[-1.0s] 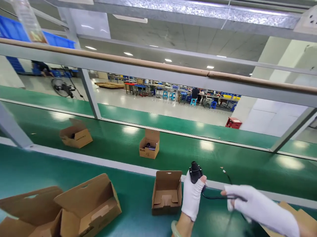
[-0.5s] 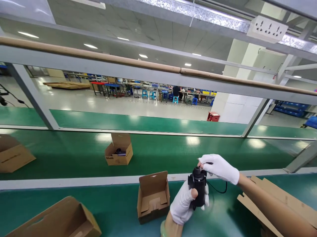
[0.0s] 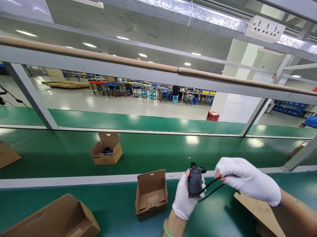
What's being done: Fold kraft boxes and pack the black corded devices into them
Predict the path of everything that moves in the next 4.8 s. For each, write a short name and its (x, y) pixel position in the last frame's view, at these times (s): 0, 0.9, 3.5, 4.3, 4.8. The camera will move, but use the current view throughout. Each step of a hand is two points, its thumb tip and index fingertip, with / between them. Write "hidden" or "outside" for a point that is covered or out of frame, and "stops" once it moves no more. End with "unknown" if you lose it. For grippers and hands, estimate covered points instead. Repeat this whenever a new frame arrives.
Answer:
black corded device: (195, 180) (160, 178) (159, 157) (183, 157) (183, 157)
open kraft box: (151, 196) (151, 196) (166, 157) (184, 158) (184, 158)
printed kraft box blank: hidden hidden hidden (273, 213) (231, 208)
right hand: (219, 174)/(216, 181) (208, 217)/(198, 210) (183, 165)/(184, 165) (249, 176)/(255, 175) (234, 163)/(228, 165)

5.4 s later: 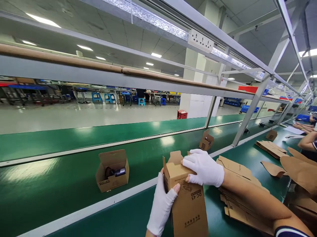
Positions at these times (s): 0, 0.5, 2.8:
printed kraft box blank: (186, 197) (188, 199) (141, 209)
left hand: (177, 180)/(166, 166) (186, 195)/(179, 182) (168, 192)/(159, 179)
right hand: (183, 180)/(185, 167) (192, 171)/(187, 168) (153, 171)/(147, 168)

